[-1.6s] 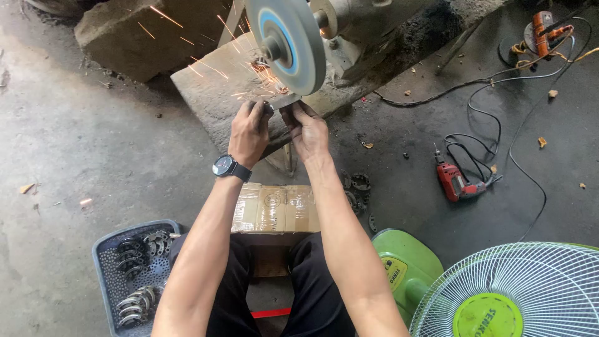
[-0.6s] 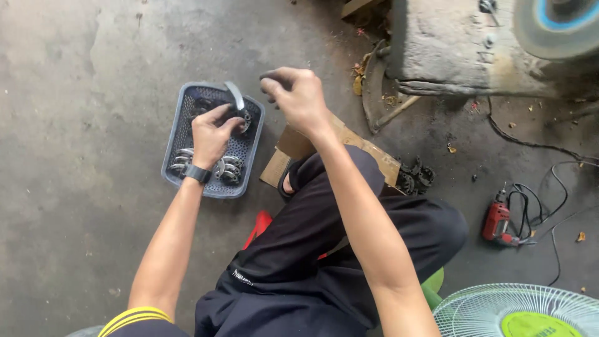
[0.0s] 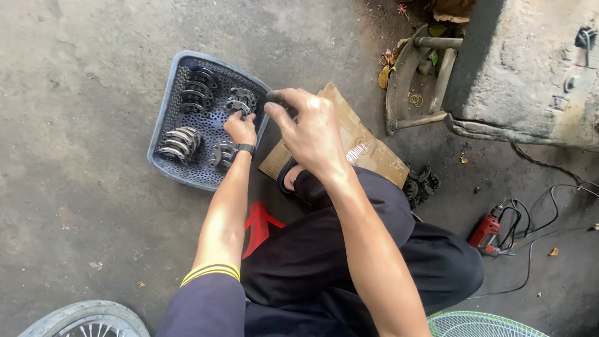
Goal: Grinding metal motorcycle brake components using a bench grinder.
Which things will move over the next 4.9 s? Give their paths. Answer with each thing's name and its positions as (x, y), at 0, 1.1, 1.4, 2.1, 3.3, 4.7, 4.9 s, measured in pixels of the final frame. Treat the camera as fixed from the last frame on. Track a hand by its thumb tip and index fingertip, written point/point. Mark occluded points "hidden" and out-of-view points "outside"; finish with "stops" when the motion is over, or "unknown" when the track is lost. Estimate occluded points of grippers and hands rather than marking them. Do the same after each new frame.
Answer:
curved metal brake shoe: (240, 107) hidden hidden hidden (304, 195) stops
curved metal brake shoe: hidden hidden hidden (432, 203) (517, 204) (533, 177) (530, 179)
left hand: (253, 115)/(246, 118) (571, 269)/(575, 259) outside/(590, 329) (545, 283)/(549, 273) (517, 210)/(524, 201) (546, 183)/(550, 173) (537, 181)/(541, 170)
right hand: (270, 106)/(271, 94) outside/(597, 250) (537, 258)/(530, 254) (422, 199)/(430, 201) (530, 205)/(529, 190) (536, 183)/(531, 170) (541, 187)/(538, 173)

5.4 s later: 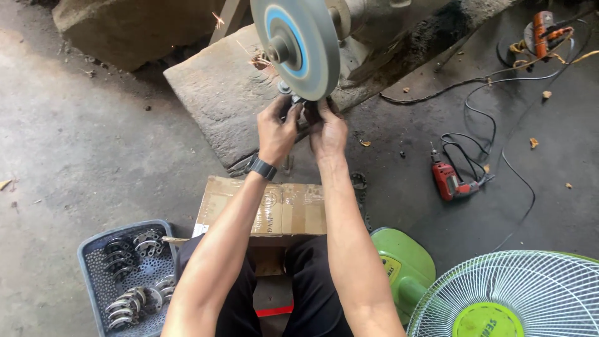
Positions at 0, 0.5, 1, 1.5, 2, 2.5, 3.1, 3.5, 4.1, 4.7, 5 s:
curved metal brake shoe: (302, 103) (314, 103) (305, 103) (305, 102) (288, 99) (301, 95) (298, 95) (295, 96) (301, 101) (304, 97) (296, 97)
left hand: (297, 106)/(292, 95) (307, 105)/(303, 95) (301, 104)/(297, 96) (300, 104)/(296, 96) (276, 113)/(271, 100) (295, 107)/(290, 95) (290, 107)/(285, 96) (287, 105)/(281, 94) (297, 112)/(291, 105) (298, 111)/(293, 99) (291, 108)/(285, 96)
right hand: (323, 99)/(319, 89) (336, 96)/(331, 86) (324, 97)/(322, 87) (323, 96)/(322, 89) (302, 101)/(297, 94) (318, 94)/(315, 85) (315, 94)/(313, 85) (314, 95)/(308, 88) (318, 93)/(314, 86) (319, 92)/(317, 84) (313, 93)/(310, 85)

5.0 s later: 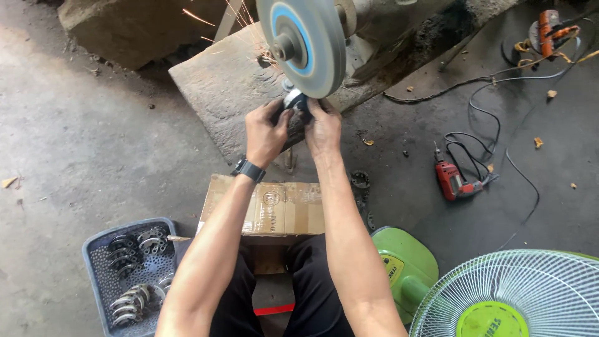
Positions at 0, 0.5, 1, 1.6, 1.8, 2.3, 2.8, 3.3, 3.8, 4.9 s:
curved metal brake shoe: (296, 99) (284, 99) (292, 97) (289, 96) (286, 95) stops
left hand: (290, 111)/(284, 98) (272, 114)/(267, 100) (284, 113)/(281, 101) (282, 111)/(278, 97) (277, 112)/(275, 100) (272, 111)/(270, 96) (278, 112)/(274, 98) (274, 112)/(269, 98) (268, 113)/(267, 97) (274, 110)/(268, 96)
right hand: (312, 95)/(310, 88) (297, 101)/(293, 93) (304, 97)/(303, 91) (303, 95)/(301, 89) (298, 96)/(295, 92) (296, 97)/(294, 93) (300, 98)/(296, 94) (298, 99)/(295, 94) (296, 103)/(292, 98) (296, 97)/(293, 92)

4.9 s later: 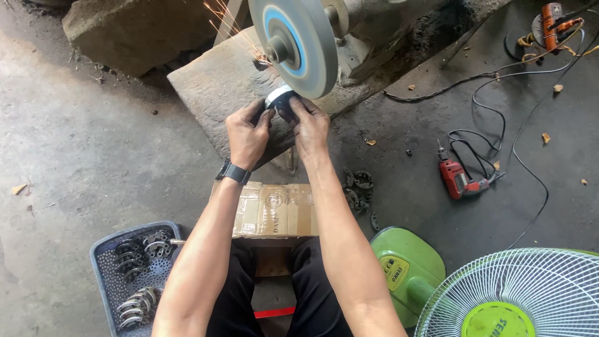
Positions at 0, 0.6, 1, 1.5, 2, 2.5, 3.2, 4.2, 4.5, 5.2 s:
curved metal brake shoe: (280, 96) (277, 95) (288, 97) (280, 95) (276, 95) (286, 99) (272, 99) (279, 99) (291, 105) (300, 103)
left hand: (271, 111)/(265, 98) (264, 111)/(259, 96) (279, 111)/(275, 97) (270, 110)/(265, 94) (265, 111)/(260, 97) (275, 114)/(270, 99) (257, 115)/(253, 101) (264, 114)/(258, 98) (279, 118)/(274, 103) (295, 113)/(290, 103)
right hand: (293, 98)/(291, 93) (289, 98)/(286, 94) (304, 99)/(303, 92) (293, 99)/(291, 94) (290, 98)/(288, 93) (301, 101)/(299, 97) (285, 103)/(280, 100) (293, 104)/(288, 101) (307, 108)/(302, 103) (320, 99)/(316, 91)

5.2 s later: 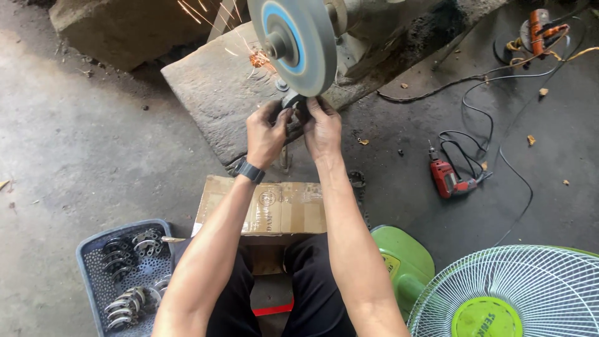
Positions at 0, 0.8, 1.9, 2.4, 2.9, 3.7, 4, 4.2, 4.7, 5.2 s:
curved metal brake shoe: (294, 101) (305, 103) (308, 99) (291, 99) (301, 99) (280, 95) (281, 97) (283, 92) (282, 90) (281, 95)
left hand: (289, 111)/(283, 101) (301, 108)/(296, 99) (301, 104)/(297, 96) (283, 110)/(280, 102) (295, 109)/(291, 100) (269, 113)/(265, 105) (269, 112)/(267, 102) (276, 109)/(272, 97) (276, 103)/(270, 91) (270, 111)/(268, 97)
right hand: (313, 97)/(309, 89) (327, 95)/(321, 88) (326, 95)/(320, 88) (307, 96)/(302, 88) (318, 94)/(315, 86) (291, 96)/(286, 90) (292, 100)/(288, 92) (297, 94)/(294, 88) (298, 92)/(294, 88) (294, 98)/(292, 92)

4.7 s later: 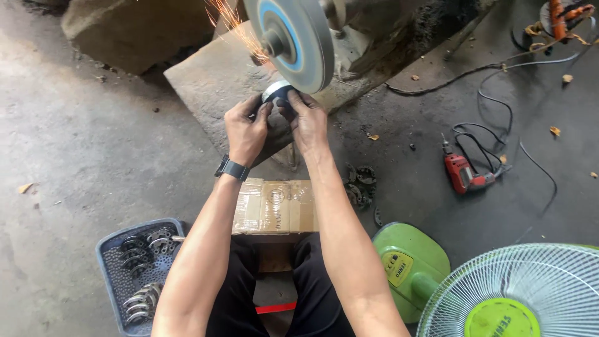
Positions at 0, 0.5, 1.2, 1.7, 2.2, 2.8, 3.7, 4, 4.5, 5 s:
curved metal brake shoe: (276, 92) (275, 97) (266, 94) (305, 98) (295, 100) (280, 100) (291, 94) (279, 98) (205, 157) (93, 244)
left hand: (270, 105)/(263, 93) (265, 113)/(262, 99) (254, 111)/(251, 97) (289, 99)/(292, 103) (286, 104)/(286, 104) (268, 118)/(263, 106) (275, 104)/(273, 89) (262, 112)/(259, 96) (201, 193)/(196, 172) (114, 265)/(105, 252)
right hand: (292, 93)/(288, 89) (289, 99)/(287, 93) (279, 96)/(276, 92) (315, 105)/(310, 102) (308, 98)/(306, 93) (292, 103)/(287, 97) (308, 98)/(303, 94) (294, 99)/(291, 92) (215, 144)/(208, 143) (82, 234)/(80, 229)

